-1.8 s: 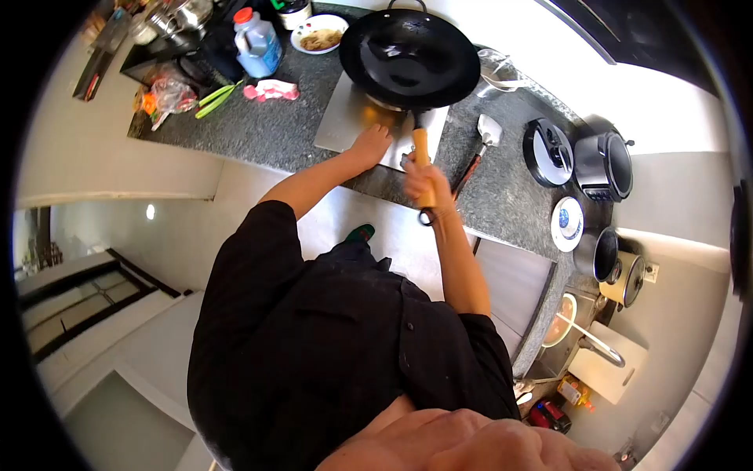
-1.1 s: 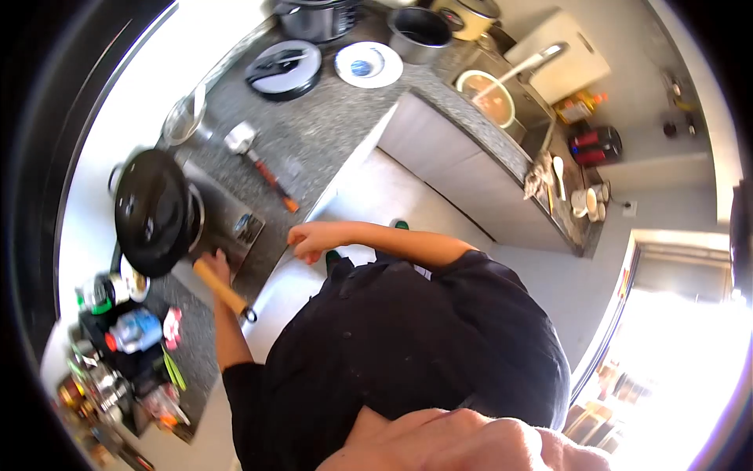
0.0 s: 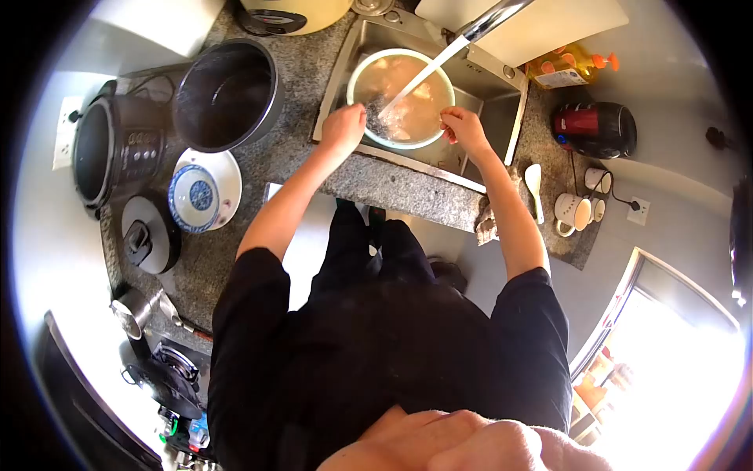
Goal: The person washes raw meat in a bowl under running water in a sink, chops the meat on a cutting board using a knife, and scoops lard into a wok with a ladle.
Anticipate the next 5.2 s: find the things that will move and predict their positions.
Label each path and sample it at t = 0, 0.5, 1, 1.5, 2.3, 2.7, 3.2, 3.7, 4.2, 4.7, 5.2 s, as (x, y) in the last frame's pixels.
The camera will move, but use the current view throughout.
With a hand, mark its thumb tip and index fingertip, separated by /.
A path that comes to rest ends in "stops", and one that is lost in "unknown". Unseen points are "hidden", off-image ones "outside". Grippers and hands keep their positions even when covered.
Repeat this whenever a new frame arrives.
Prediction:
steel wool scourer: (375, 118) (422, 119) (531, 142) (542, 162) stops
pale green basin of meat: (401, 99) (401, 99) (401, 99) (401, 99) (401, 99) (410, 90) (413, 83) (409, 87) (394, 97) stops
chrome faucet lever: (470, 44) (470, 44) (470, 44) (470, 44) (470, 40) (467, 35) (462, 27) hidden hidden hidden hidden
left hand: (365, 117)/(359, 114) (418, 138)/(411, 131) (406, 141)/(407, 131) (394, 107)/(394, 97) (383, 114)/(387, 91) (389, 62)/(383, 53) (390, 95)/(380, 104) (391, 100)/(381, 108) (380, 113)/(385, 115) (395, 88)/(403, 85) (330, 119)/(348, 117)
right hand: (443, 118)/(438, 119) (421, 129)/(417, 120) (530, 146)/(539, 130) (470, 149)/(473, 131) (457, 52)/(452, 56) (424, 114)/(434, 89) (458, 40)/(455, 41) (478, 53)/(468, 49) stops

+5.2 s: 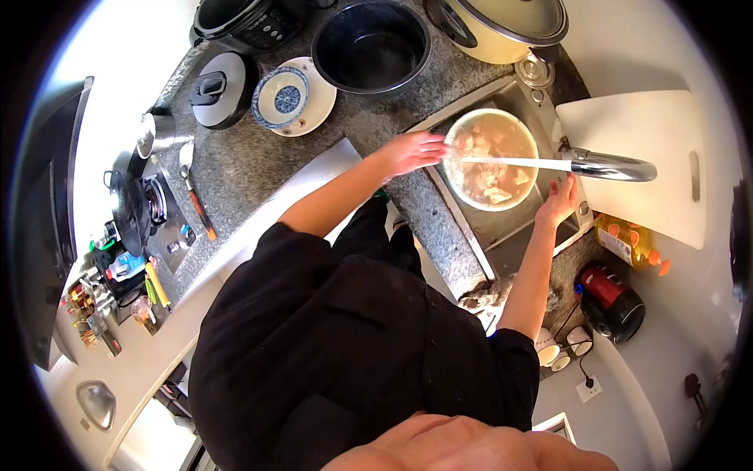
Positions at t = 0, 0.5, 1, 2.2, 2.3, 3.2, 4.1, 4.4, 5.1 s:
white plate with blue-patterned bowl: (294, 97) (294, 97) (290, 98) (191, 315) (185, 309) (165, 286) hidden hidden hidden
left hand: (430, 133)/(444, 142) (278, 151)/(285, 154) (254, 225)/(259, 218) (206, 327)/(209, 319) (204, 322)/(204, 317) (187, 286)/(190, 289) (468, 142)/(475, 136) (474, 161)/(495, 150) (494, 147)/(494, 139)
right hand: (572, 178)/(570, 170) (382, 155)/(379, 157) (320, 113)/(318, 108) (203, 296)/(208, 291) (202, 290)/(207, 284) (297, 256)/(301, 249) (485, 174)/(489, 161) (486, 190)/(501, 174) (568, 176)/(562, 175)

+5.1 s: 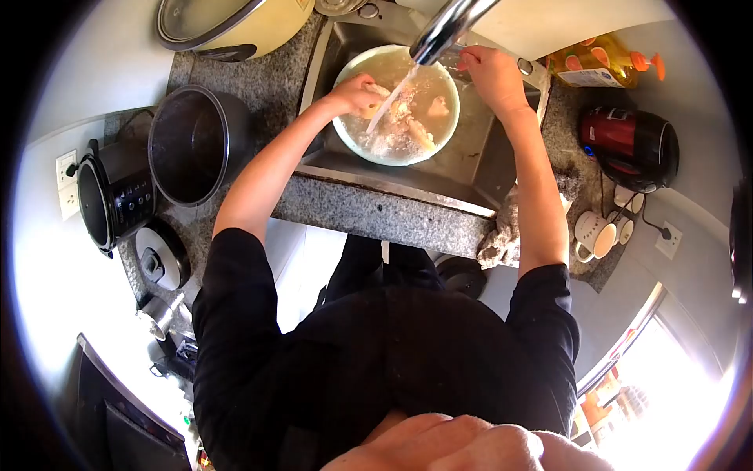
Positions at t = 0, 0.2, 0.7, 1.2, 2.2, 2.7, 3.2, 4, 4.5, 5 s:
left hand: (379, 96)/(376, 87) (369, 106)/(381, 88) (376, 88)/(370, 97) (378, 118)/(382, 83) (363, 116)/(377, 118) (368, 100)/(387, 99) (371, 103)/(387, 102) (382, 94)/(375, 92) (386, 101)/(389, 64) (381, 92)/(379, 81)
right hand: (465, 57)/(461, 60) (435, 94)/(433, 88) (433, 103)/(436, 88) (428, 108)/(446, 82) (457, 59)/(468, 67) (458, 60)/(467, 69) (457, 59)/(466, 67) (382, 122)/(388, 111) (414, 120)/(421, 94) (411, 103)/(412, 99)

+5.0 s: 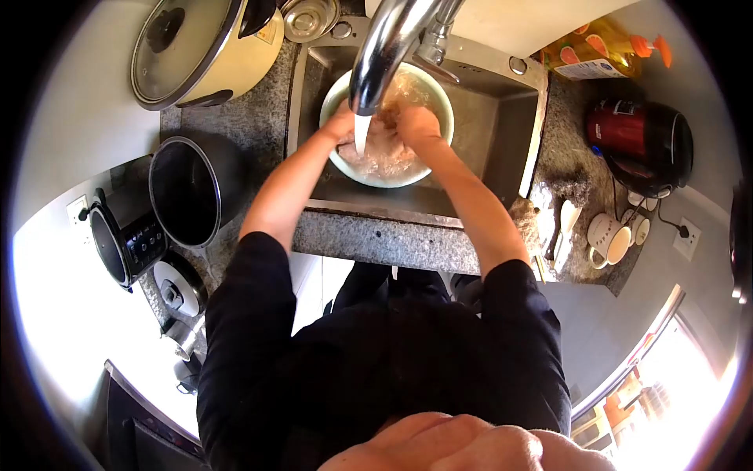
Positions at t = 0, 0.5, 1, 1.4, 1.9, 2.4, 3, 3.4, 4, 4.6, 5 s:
white plastic cutting board: (518, 20) (518, 20) (518, 20) (518, 20) (518, 20) outside outside (641, 92) (345, 439) (235, 307) (234, 303)
left hand: (370, 111)/(369, 98) (370, 158)/(382, 131) (368, 128)/(357, 109) (326, 154)/(328, 141) (205, 213)/(230, 212) (249, 211)/(267, 198) (281, 291)/(290, 275) (273, 305)/(280, 294) (211, 301)/(197, 290) (239, 339)/(216, 334) (252, 327)/(232, 317)
right hand: (401, 120)/(403, 115) (387, 166)/(389, 136) (409, 126)/(411, 111) (375, 167)/(370, 151) (370, 151)/(375, 152) unknown

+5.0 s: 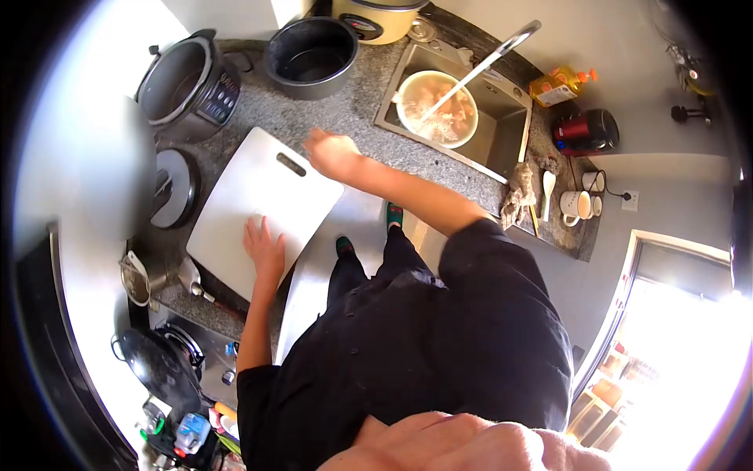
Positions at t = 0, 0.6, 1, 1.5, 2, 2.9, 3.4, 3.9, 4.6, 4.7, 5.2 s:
chunk of raw meat: hidden hidden hidden hidden hidden (423, 111) (435, 103) (478, 148) (365, 205) (332, 206) (257, 222)
left hand: (281, 238)/(264, 218) (413, 103)/(417, 97) (403, 101)/(410, 96) (441, 105)/(431, 99) (429, 129)/(433, 112) (426, 98)/(431, 109) (438, 88)/(442, 95) (478, 127)/(486, 134) (366, 204)/(367, 201) (328, 206)/(324, 199) (266, 224)/(249, 209)
right hand: (313, 154)/(314, 151) (484, 75)/(485, 84) (451, 107)/(454, 90) (450, 105)/(444, 101) (439, 136)/(437, 129) (512, 172)/(509, 164) (572, 308)/(577, 302) (610, 337)/(608, 338) (618, 331)/(614, 334) (622, 335)/(618, 338) (614, 312)/(609, 316)

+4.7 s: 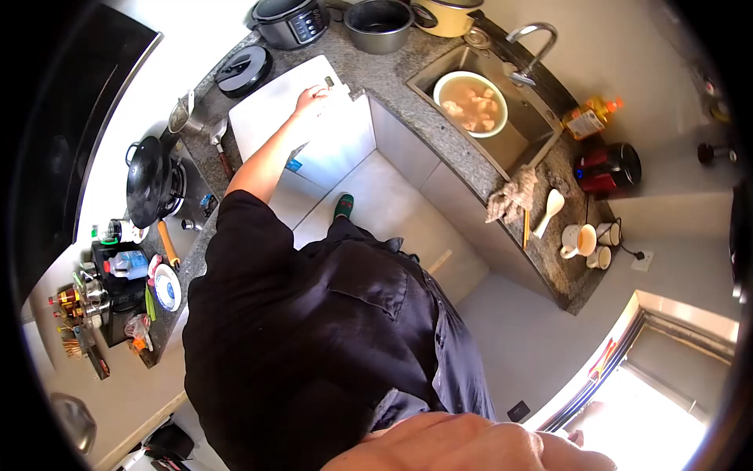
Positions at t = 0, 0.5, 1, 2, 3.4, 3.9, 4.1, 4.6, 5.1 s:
kitchen cleaver: hidden (548, 336) (330, 97) (285, 105) (287, 102) (281, 97) (273, 97) (286, 101) (277, 113)
chunk of raw meat: (334, 97) (285, 102) (282, 108) (289, 108) (278, 108) (281, 108) (282, 109) (255, 123) (255, 122)
left hand: (332, 96)/(332, 92) (290, 109)/(285, 90) (264, 98)/(262, 89) (287, 118)/(280, 110) (284, 107)/(282, 103) (283, 109)/(281, 107) (282, 111)/(282, 108) (244, 121)/(246, 112) (259, 126)/(255, 118)
right hand: (584, 417)/(577, 419) (580, 325)/(572, 329) (331, 120)/(335, 126) (300, 115)/(311, 129) (304, 113)/(311, 129) (299, 102)/(311, 117) (288, 105)/(302, 119) (306, 114)/(312, 127) (297, 123)/(307, 138)

